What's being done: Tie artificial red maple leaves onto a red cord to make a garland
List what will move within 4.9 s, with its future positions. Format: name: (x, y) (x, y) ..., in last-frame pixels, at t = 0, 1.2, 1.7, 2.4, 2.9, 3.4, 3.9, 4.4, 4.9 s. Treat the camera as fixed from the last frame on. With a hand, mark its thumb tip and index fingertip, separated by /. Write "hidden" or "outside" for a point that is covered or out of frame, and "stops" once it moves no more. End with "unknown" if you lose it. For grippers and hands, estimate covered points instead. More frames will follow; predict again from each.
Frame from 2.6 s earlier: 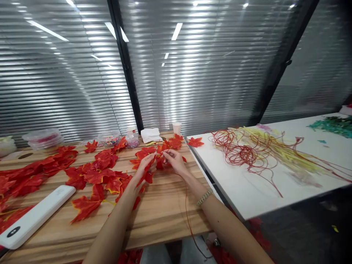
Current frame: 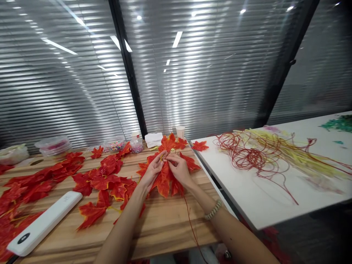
left hand: (166, 165)/(165, 151) (167, 165)/(166, 152) (167, 165)/(166, 152) (167, 165)/(167, 153) (167, 165)/(168, 154) (166, 165)/(167, 154) (168, 167)/(168, 157) (165, 166)/(164, 162) (158, 162)/(158, 158)
right hand: (167, 162)/(161, 159) (169, 163)/(162, 161) (167, 165)/(163, 160) (166, 162)/(163, 160) (166, 162)/(164, 160) (167, 161)/(167, 159) (169, 159)/(169, 159) (169, 157)/(169, 156) (162, 166)/(158, 165)

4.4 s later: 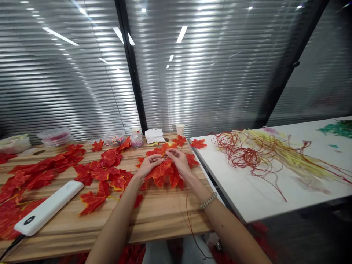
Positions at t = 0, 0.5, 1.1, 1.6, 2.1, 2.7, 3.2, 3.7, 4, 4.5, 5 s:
red artificial maple leaf sprig: (166, 165) (162, 159) (156, 158) (158, 156) (163, 166) (159, 183) (157, 187) (158, 185) (159, 182) (159, 183) (161, 188)
thin red cord: (186, 203) (181, 201) (176, 201) (179, 200) (191, 209) (180, 212) (179, 217) (178, 218) (175, 218) (178, 221) (178, 227)
left hand: (163, 161)/(163, 157) (156, 157)/(156, 153) (153, 154)/(152, 151) (158, 157)/(159, 154) (168, 167)/(169, 163) (160, 193)/(163, 192) (165, 164)/(165, 169) (169, 163)/(168, 165) (169, 165)/(170, 166) (169, 164)/(171, 168) (171, 164)/(172, 170)
right hand: (168, 152)/(167, 151) (160, 160)/(157, 159) (159, 165)/(156, 165) (164, 156)/(161, 157) (170, 153)/(170, 157) (174, 151)/(173, 153) (169, 153)/(169, 154) (167, 153)/(167, 155) (171, 151)/(172, 149) (173, 153)/(175, 153) (173, 152)/(174, 149)

